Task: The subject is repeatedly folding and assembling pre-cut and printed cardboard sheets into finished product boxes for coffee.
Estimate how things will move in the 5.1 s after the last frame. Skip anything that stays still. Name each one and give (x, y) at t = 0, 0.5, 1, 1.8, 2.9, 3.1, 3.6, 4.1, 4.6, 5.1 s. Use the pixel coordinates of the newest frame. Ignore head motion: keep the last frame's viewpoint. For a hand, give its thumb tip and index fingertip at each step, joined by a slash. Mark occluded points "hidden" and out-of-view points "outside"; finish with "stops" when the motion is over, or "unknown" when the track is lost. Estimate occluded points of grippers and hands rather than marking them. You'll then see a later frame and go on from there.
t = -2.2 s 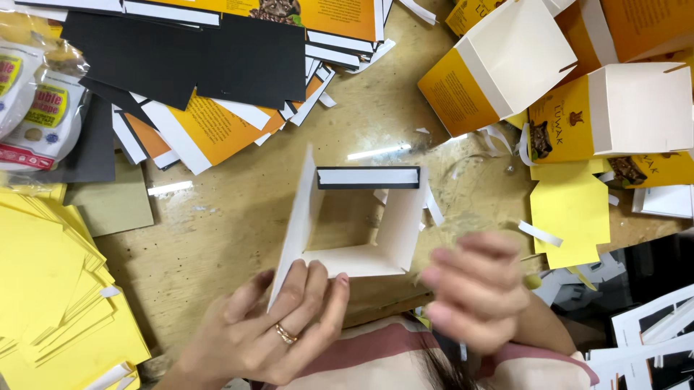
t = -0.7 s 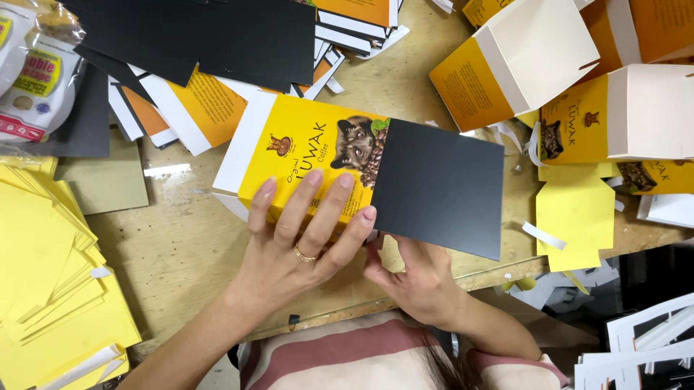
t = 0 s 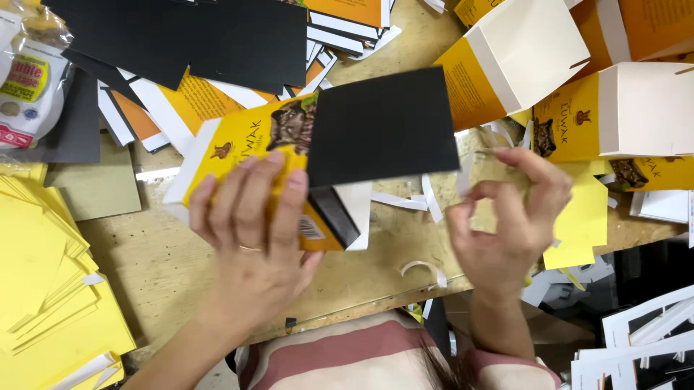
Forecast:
yellow Luwak coffee box with black base: (276, 168) (329, 303) (316, 299) (360, 242) (359, 246) (356, 243) stops
white tape backing strip: hidden (378, 301) (363, 265) (519, 238) hidden hidden hidden hidden hidden hidden
left hand: (307, 211)/(297, 178) (331, 291)/(367, 206) (320, 266)/(355, 213) (316, 293)/(303, 177) (334, 309)/(317, 250) (337, 301)/(318, 253) (329, 272)/(314, 245) (347, 301)/(323, 236) (333, 287)/(323, 245) (332, 276)/(304, 226)
right hand: (461, 197)/(462, 199) (411, 358)/(380, 317) (402, 329)/(397, 310) (565, 246)/(552, 231) (413, 297)/(404, 242) (405, 287)/(406, 241) (397, 272)/(408, 240) (397, 273)/(408, 239) (397, 274)/(408, 241) (395, 269)/(406, 240)

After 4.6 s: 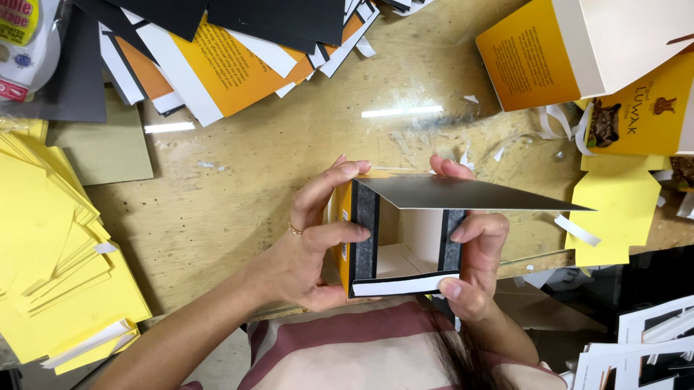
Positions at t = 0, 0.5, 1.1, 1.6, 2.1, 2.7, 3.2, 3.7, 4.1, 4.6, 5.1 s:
yellow Luwak coffee box with black base: (401, 236) (400, 237) (405, 239) (349, 195) (337, 184) (404, 230) (422, 239) (415, 250) (415, 254) (408, 250) (401, 249)
white tape backing strip: (401, 286) (404, 283) (405, 288) (397, 279) (506, 257) (579, 242) hidden hidden hidden hidden hidden
left hand: (367, 282)/(363, 238) (374, 277)/(347, 220) (376, 306)/(353, 202) (382, 278)/(376, 232) (412, 260)/(421, 237) (399, 306)/(334, 168) (395, 313)/(392, 177) (376, 319)/(391, 215) (384, 313)/(390, 224) (394, 319)/(386, 233) (391, 319)/(380, 236)
right hand: (445, 278)/(459, 241) (444, 274)/(457, 240) (460, 260)/(489, 231) (437, 273)/(428, 246) (399, 289)/(403, 273) (607, 242)/(582, 233) (447, 313)/(473, 188) (456, 302)/(460, 225) (454, 337)/(449, 233) (456, 317)/(431, 244) (457, 314)/(429, 246)

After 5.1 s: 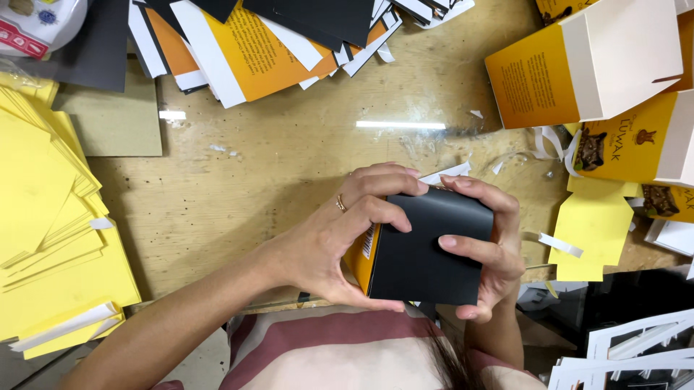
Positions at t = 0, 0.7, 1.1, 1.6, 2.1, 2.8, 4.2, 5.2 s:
yellow Luwak coffee box with black base: (421, 246) (418, 243) (419, 240) (423, 242) (422, 242) (421, 240) (421, 247) (451, 245)
left hand: (406, 313)/(407, 230) (409, 312)/(407, 240) (410, 310)/(405, 248) (409, 311)/(404, 248) (409, 312)/(405, 250) (398, 303)/(412, 220) (408, 313)/(407, 196) (419, 295)/(416, 166)
right hand: (472, 311)/(445, 246) (463, 311)/(439, 243) (460, 312)/(441, 237) (453, 312)/(438, 270) (437, 319)/(441, 293) (403, 388)/(367, 291) (434, 306)/(463, 246) (392, 313)/(352, 278)

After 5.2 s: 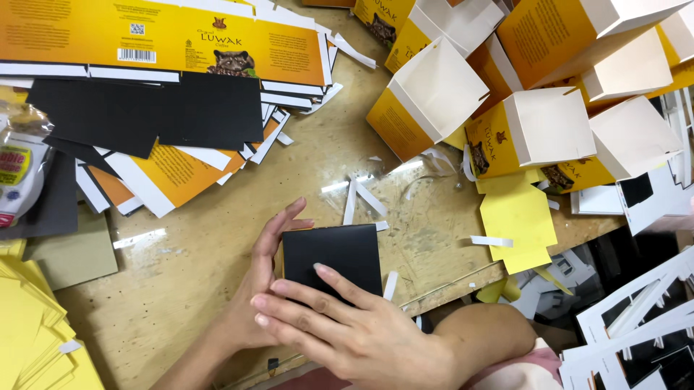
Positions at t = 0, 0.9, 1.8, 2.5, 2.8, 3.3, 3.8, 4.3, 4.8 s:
yellow Luwak coffee box with black base: (331, 265) (350, 249) (283, 37) (333, 35) stops
yellow Luwak coffee box blank with black flap: (163, 40) (163, 40) (163, 40) (138, 37) (149, 38) (163, 59) (254, 167) (316, 246) (345, 257)
left hand: (317, 314)/(290, 215) (346, 311)/(301, 202) (328, 90)/(240, 5) (317, 98)/(274, 4) (291, 104)/(269, 19) (273, 126)/(283, 120) (329, 288)/(338, 263) (267, 296)/(272, 325) (290, 312)/(284, 312)
right hand: (309, 339)/(261, 318) (369, 344)/(356, 323) (327, 253)/(349, 195) (336, 247)/(345, 196) (337, 246)/(342, 199) (353, 231)/(355, 188) (394, 240)/(377, 216) (459, 250)/(445, 222) (407, 263)/(417, 250)

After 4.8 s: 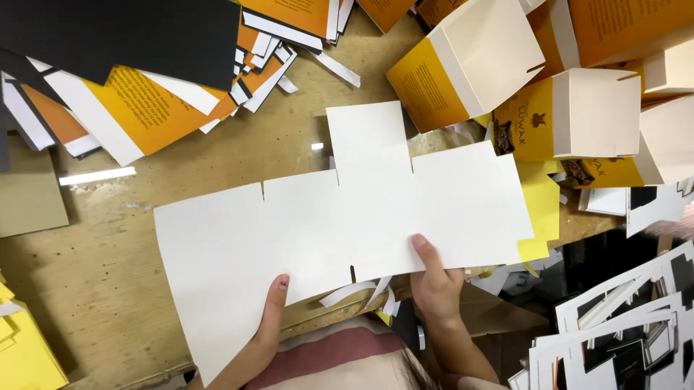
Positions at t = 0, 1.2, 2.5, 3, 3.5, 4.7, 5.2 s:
yellow Luwak coffee box blank with black flap: (347, 227) (332, 219) (333, 220) (333, 220) (334, 221) (337, 227) (336, 231)
left hand: (282, 281)/(273, 277) (295, 283)/(299, 202) (295, 285)/(299, 204) (303, 279)/(300, 203) (303, 281)/(300, 206) (356, 286)/(327, 209) (340, 265)/(323, 208)
right hand: (415, 242)/(424, 228) (334, 219)/(330, 183) (339, 198)/(337, 183) (337, 201)/(333, 187) (335, 178)/(340, 182) (371, 245)/(352, 199) (367, 285)/(342, 248)

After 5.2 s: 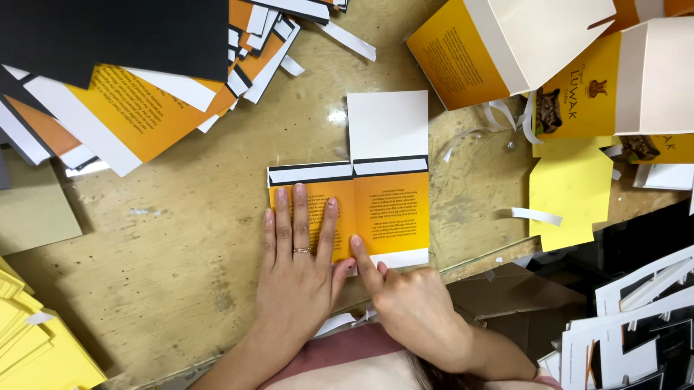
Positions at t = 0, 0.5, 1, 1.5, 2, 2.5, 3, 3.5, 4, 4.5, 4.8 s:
yellow Luwak coffee box blank with black flap: (351, 219) (345, 225) (322, 286) (315, 261) (322, 254) (314, 254) (293, 234) (360, 220) (342, 215) (315, 208) (325, 199)
left hand: (356, 257)/(334, 199) (312, 261)/(259, 193) (334, 319)/(323, 241) (265, 274)/(280, 253) (260, 252)/(279, 249) (251, 252)/(256, 276) (238, 267)/(235, 306) (362, 347)/(354, 292) (341, 310)/(338, 312) (345, 284)/(328, 269) (345, 281)/(319, 299)
right hand: (387, 274)/(359, 238) (408, 230)/(421, 193) (349, 331)/(367, 223) (408, 186)/(395, 183) (412, 189)/(401, 202) (406, 210)/(391, 221) (397, 207)/(409, 231) (403, 253)/(389, 254) (411, 272)/(403, 282) (398, 226)/(375, 217) (400, 220)/(363, 236)

